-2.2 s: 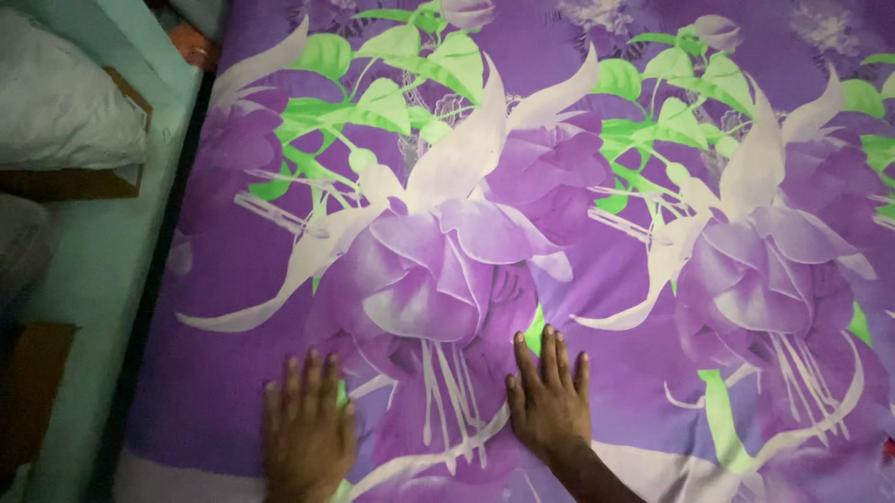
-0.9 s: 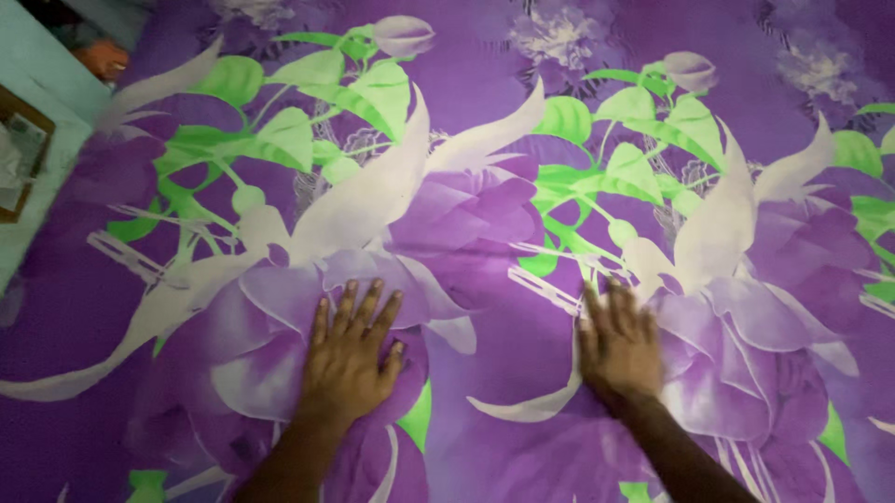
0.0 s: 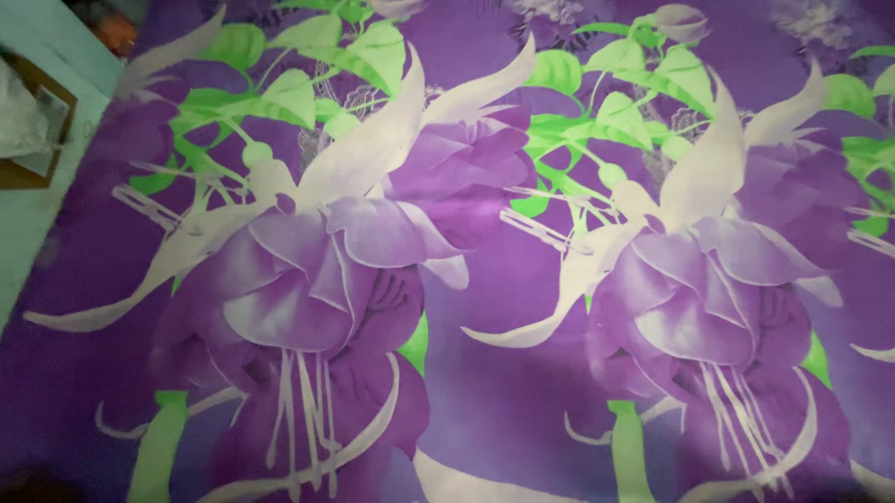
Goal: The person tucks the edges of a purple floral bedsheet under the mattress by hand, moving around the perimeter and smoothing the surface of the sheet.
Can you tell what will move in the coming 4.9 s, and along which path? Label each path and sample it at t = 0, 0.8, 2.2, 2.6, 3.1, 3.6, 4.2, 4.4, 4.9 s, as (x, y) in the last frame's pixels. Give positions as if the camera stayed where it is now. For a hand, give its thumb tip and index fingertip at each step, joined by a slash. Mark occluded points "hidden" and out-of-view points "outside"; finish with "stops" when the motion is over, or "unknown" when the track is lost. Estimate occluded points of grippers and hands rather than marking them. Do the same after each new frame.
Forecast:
purple floral bedsheet: (475, 245) (477, 273) (492, 269) (521, 263) (547, 268) (606, 289) (709, 342) (715, 354) (727, 346)
left hand: (247, 358)/(239, 340) (505, 304)/(486, 264) (520, 302)/(493, 262) (566, 317)/(550, 268) (594, 319)/(580, 268) (702, 364)/(680, 311) outside/(894, 362) outside outside
right hand: (694, 373)/(725, 348) (508, 302)/(517, 261) (529, 282)/(547, 240) (616, 305)/(653, 271) (648, 309)/(688, 277) (742, 337)/(778, 299) outside outside outside

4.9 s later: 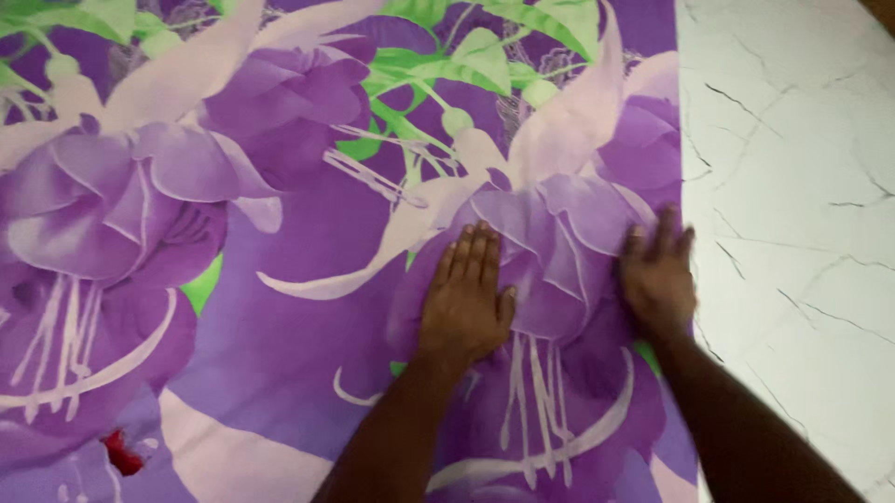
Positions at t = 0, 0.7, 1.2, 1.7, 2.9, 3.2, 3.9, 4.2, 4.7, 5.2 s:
purple floral bedsheet: (336, 238) (402, 252) (398, 245) (401, 258) (380, 271) (379, 259) (388, 230) (362, 180) (352, 126) (428, 99)
left hand: (511, 282)/(487, 229) (547, 266)/(520, 215) (608, 289)/(569, 242) (614, 296)/(579, 246) (633, 372)/(597, 322) (614, 376)/(584, 326) (605, 373)/(569, 320) (604, 366)/(564, 317) (516, 217)/(469, 196) (607, 215)/(556, 194)
right hand: (619, 223)/(667, 193) (702, 224)/(668, 256) (756, 256)/(687, 279) (739, 286)/(703, 307) (629, 312)/(653, 261) (605, 329)/(630, 273) (603, 343)/(617, 274) (661, 371)/(614, 301) (521, 169)/(498, 128) (594, 209)/(545, 179)

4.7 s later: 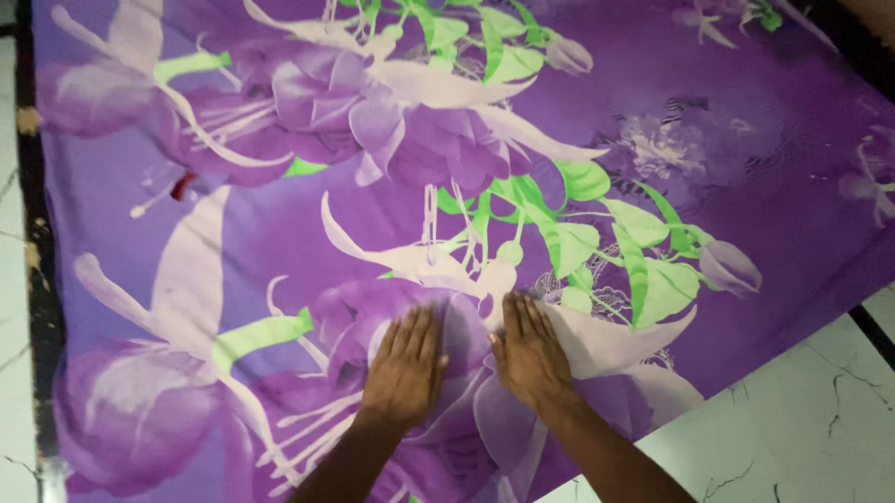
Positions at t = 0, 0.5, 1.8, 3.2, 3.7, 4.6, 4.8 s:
purple floral bedsheet: (420, 203) (473, 231) (553, 290) (655, 228) (673, 189) (750, 155) (761, 150)
left hand: (448, 350)/(435, 305) (506, 423)/(488, 367) (592, 355)/(552, 324) (668, 214)/(630, 194) (688, 182)/(651, 160) (772, 128)/(737, 112) (790, 123)/(757, 106)
right hand: (494, 331)/(512, 294) (503, 408)/(498, 353) (617, 331)/(613, 286) (679, 199)/(664, 176) (701, 165)/(689, 143) (777, 116)/(763, 95) (793, 108)/(778, 90)

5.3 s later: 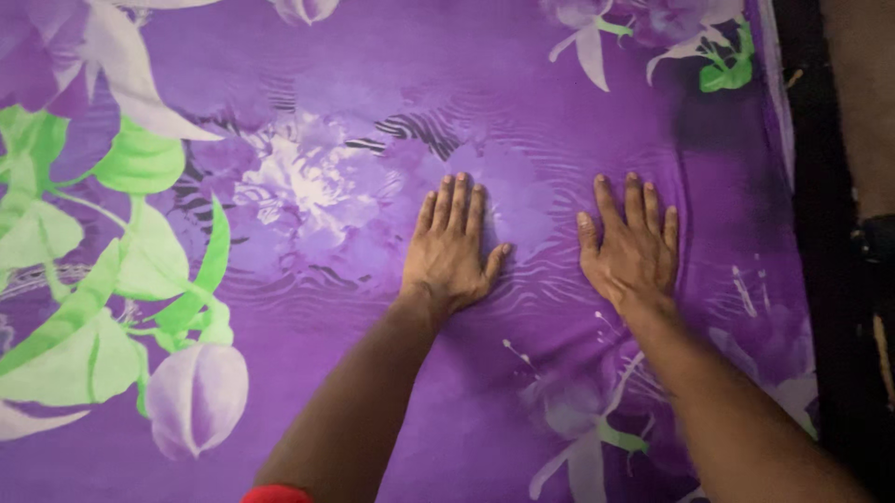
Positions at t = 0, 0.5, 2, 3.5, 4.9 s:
purple floral bedsheet: (399, 238) (425, 198) (539, 281) (530, 300) (285, 320)
left hand: (505, 241)/(474, 182) (547, 236)/(518, 176) (738, 271)/(701, 215) (792, 446)/(768, 368) outside/(397, 467)
right hand: (580, 214)/(601, 176) (613, 216)/(633, 180) (784, 241)/(832, 212) (790, 392)/(838, 343) outside/(421, 487)

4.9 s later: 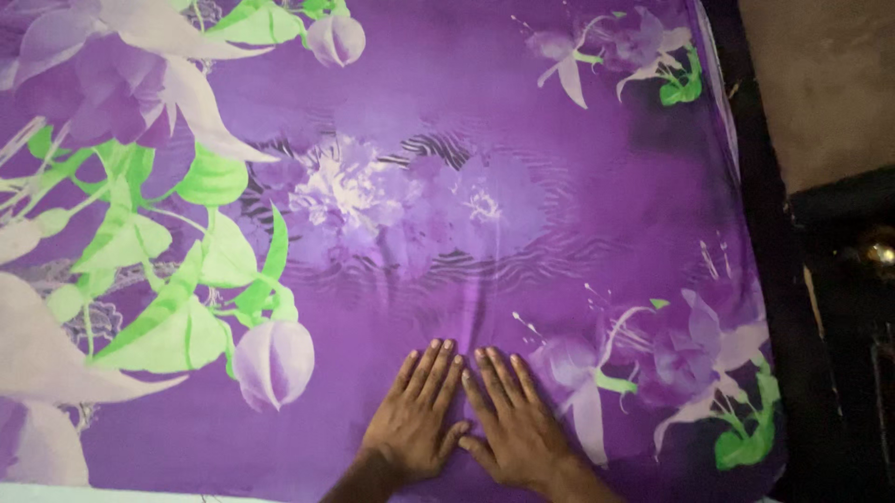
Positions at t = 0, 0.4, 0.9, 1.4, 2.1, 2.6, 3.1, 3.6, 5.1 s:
purple floral bedsheet: (371, 238) (371, 276) (371, 346) (402, 457) (402, 484) outside outside stops
left hand: (464, 417)/(451, 354) outside/(458, 409) (418, 498)/(455, 450) outside/(455, 488) outside/(461, 492) outside outside unknown
right hand: (458, 437)/(471, 368) outside/(470, 426) outside/(470, 457) outside/(468, 491) outside/(472, 491) outside outside unknown

